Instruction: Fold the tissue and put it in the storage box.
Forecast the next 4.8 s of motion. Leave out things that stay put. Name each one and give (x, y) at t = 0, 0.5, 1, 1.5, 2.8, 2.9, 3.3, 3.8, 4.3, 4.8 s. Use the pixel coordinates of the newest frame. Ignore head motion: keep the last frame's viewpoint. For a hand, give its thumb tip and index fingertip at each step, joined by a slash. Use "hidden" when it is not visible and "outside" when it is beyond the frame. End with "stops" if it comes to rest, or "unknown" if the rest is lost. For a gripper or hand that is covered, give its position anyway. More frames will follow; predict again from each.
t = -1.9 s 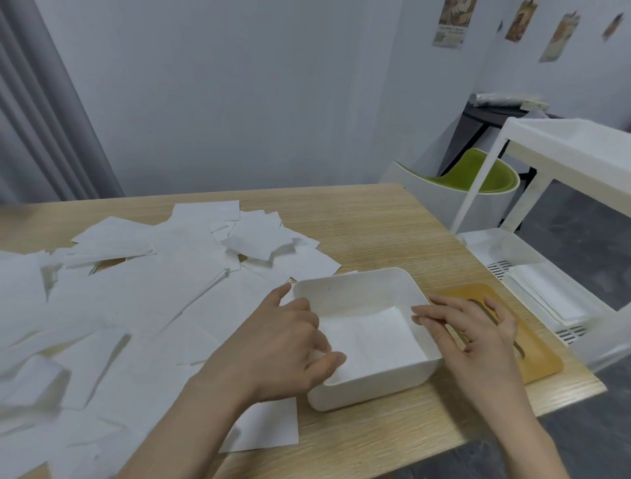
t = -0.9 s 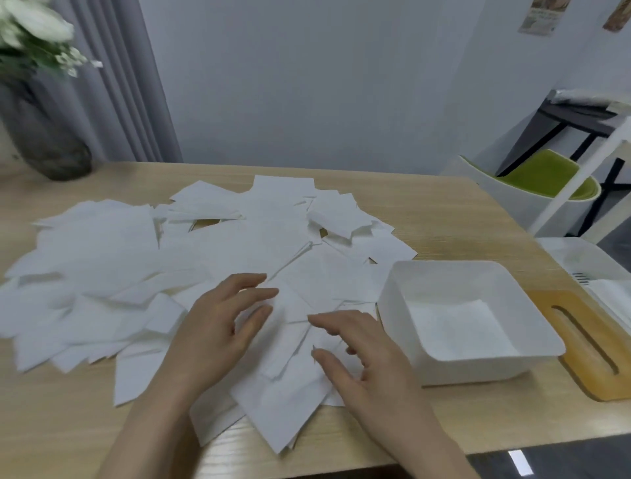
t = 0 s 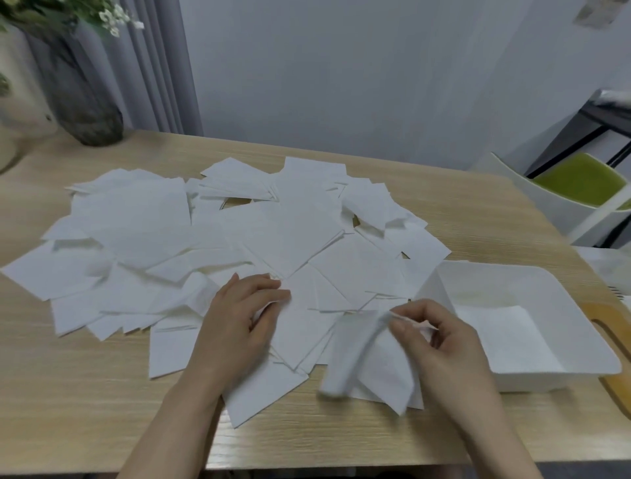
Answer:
white folded tissue: (370, 359) (322, 306) (305, 302) (277, 289) (271, 289) (270, 288) (267, 289) (272, 291) (280, 296) hidden
white folded tissue: (353, 269) (353, 269) (353, 269) (353, 269) (331, 291) (330, 294) (332, 303) (344, 301) (341, 278) (285, 291)
left hand: (276, 302)/(288, 295) (300, 278)/(308, 302) (292, 286)/(296, 267) (255, 276)/(263, 267) (241, 273)/(253, 266) (240, 273)/(252, 266) (236, 273)/(248, 268) (241, 275)/(254, 269) (252, 276)/(268, 262) (248, 277)/(263, 265)
right hand: (390, 320)/(387, 323) (348, 305)/(344, 293) (331, 297)/(322, 293) (365, 292)/(364, 282) (309, 336)/(322, 350) (314, 325)/(322, 333) (336, 312)/(359, 279) (374, 298)/(372, 305) (368, 286)/(363, 291) (315, 291)/(314, 297)

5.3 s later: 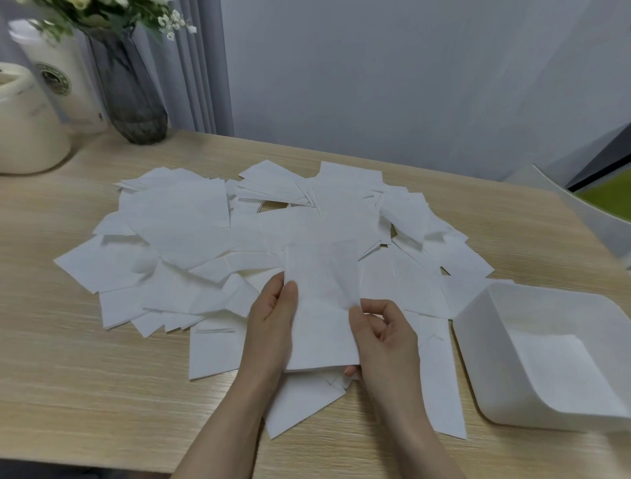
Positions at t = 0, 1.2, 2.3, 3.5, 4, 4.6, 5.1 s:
white folded tissue: (322, 305) (309, 301) (310, 302) (307, 303) (301, 305) hidden hidden
white folded tissue: hidden (379, 309) (377, 315) (372, 298) (360, 303) (324, 305) (321, 308)
left hand: (292, 281)/(309, 276) (278, 282)/(294, 277) (279, 284)/(295, 277) (284, 285)/(300, 276) (287, 284)/(305, 280) (280, 274)/(304, 269) (291, 281)/(306, 273)
right hand: (353, 306)/(351, 309) (397, 307)/(412, 288) (355, 324)/(363, 309) (405, 270)/(401, 271) (379, 291)/(374, 281) (343, 287)/(341, 276) (340, 288)/(339, 275)

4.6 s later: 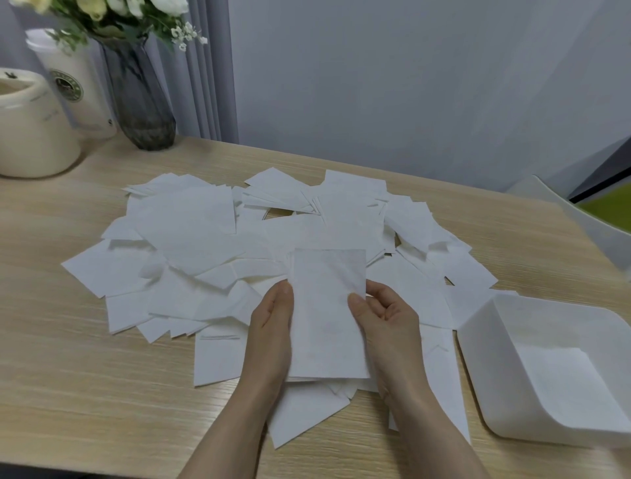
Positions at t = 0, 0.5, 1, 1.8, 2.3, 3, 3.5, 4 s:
white folded tissue: (329, 313) (327, 316) (322, 301) (417, 294) (553, 328) (602, 380) (592, 384) (599, 394)
left hand: (286, 282)/(310, 277) (297, 289)/(312, 281) (292, 279)/(299, 268) (358, 277)/(363, 246) (506, 317)/(499, 286) (548, 338)/(552, 348) (551, 340)/(533, 354) (557, 350)/(534, 373)
right hand: (349, 296)/(347, 285) (346, 297)/(345, 284) (366, 326)/(381, 292) (463, 312)/(455, 286) (599, 336)/(601, 320) outside/(629, 367) outside/(617, 372) (630, 379)/(619, 374)

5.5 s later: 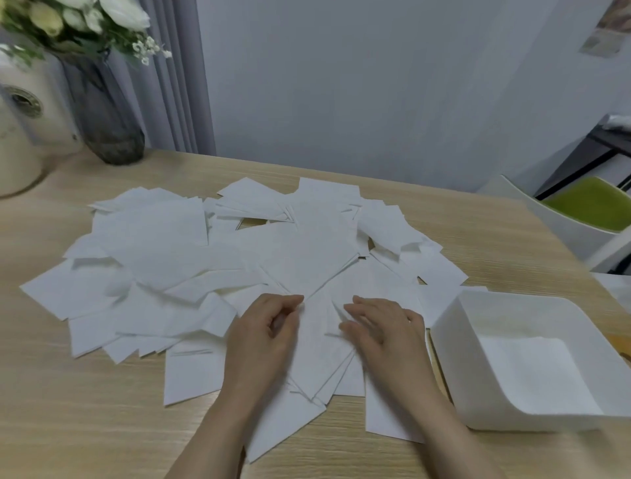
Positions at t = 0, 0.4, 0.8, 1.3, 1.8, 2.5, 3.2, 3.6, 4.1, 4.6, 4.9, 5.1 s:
white folded tissue: (365, 294) (363, 297) (334, 327) (308, 326) (312, 324) (287, 308) (284, 308) (283, 308) (287, 310) (290, 309) hidden hidden
white folded tissue: hidden hidden hidden (386, 296) (386, 296) (386, 296) (370, 294) (352, 354) (353, 353) (369, 300) (300, 304) (290, 307)
left hand: (296, 312)/(306, 301) (297, 300)/(307, 289) (314, 314)/(315, 290) (284, 303)/(285, 280) (287, 305)/(283, 275) (264, 298)/(272, 290) (255, 297)/(267, 290) (255, 297)/(267, 290) (258, 297)/(270, 291) (259, 294)/(277, 288) (255, 291)/(277, 287) (254, 290)/(275, 285)
right hand: (342, 319)/(341, 307) (343, 329)/(333, 318) (302, 361)/(295, 347) (324, 336)/(349, 294) (332, 330)/(340, 294) (355, 310)/(354, 280) (356, 322)/(353, 323) (359, 380)/(356, 375) (366, 349)/(369, 332) (395, 297)/(389, 294) (331, 299)/(325, 293) (320, 300)/(315, 294)

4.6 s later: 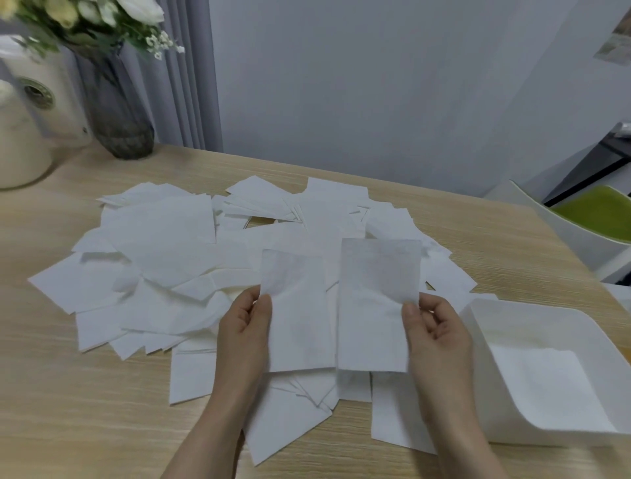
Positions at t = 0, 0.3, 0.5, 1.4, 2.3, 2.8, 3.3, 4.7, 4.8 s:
white folded tissue: (379, 305) (309, 307) (298, 309) (290, 309) (295, 314) (295, 314) (296, 315) hidden hidden
white folded tissue: hidden hidden hidden (345, 308) (345, 308) (349, 323) (371, 313) (295, 310) (292, 312)
right hand: (405, 303)/(399, 300) (339, 302)/(333, 296) (328, 303)/(323, 297) (344, 314)/(342, 300) (372, 326)/(378, 300) (362, 328)/(363, 322) (392, 313)/(390, 319) (337, 291)/(329, 277) (335, 291)/(324, 276)

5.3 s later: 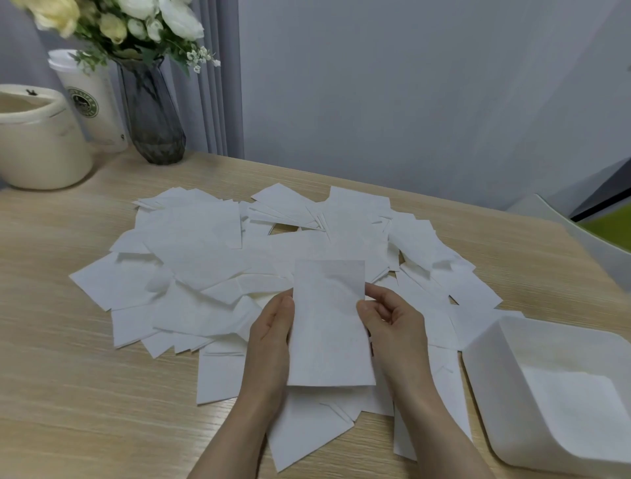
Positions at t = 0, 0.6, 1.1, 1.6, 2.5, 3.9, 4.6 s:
white folded tissue: (330, 323) (321, 314) (339, 306) (448, 327) outside outside outside
left hand: (290, 295)/(311, 287) (292, 299)/(294, 282) (313, 307)/(308, 283) (373, 310)/(369, 271) (566, 371)/(577, 374) (555, 371)/(555, 355) (546, 375)/(534, 332)
right hand: (361, 301)/(351, 285) (368, 332)/(377, 305) (365, 342)/(367, 320) (481, 328)/(476, 310) outside outside (546, 382)/(528, 355)

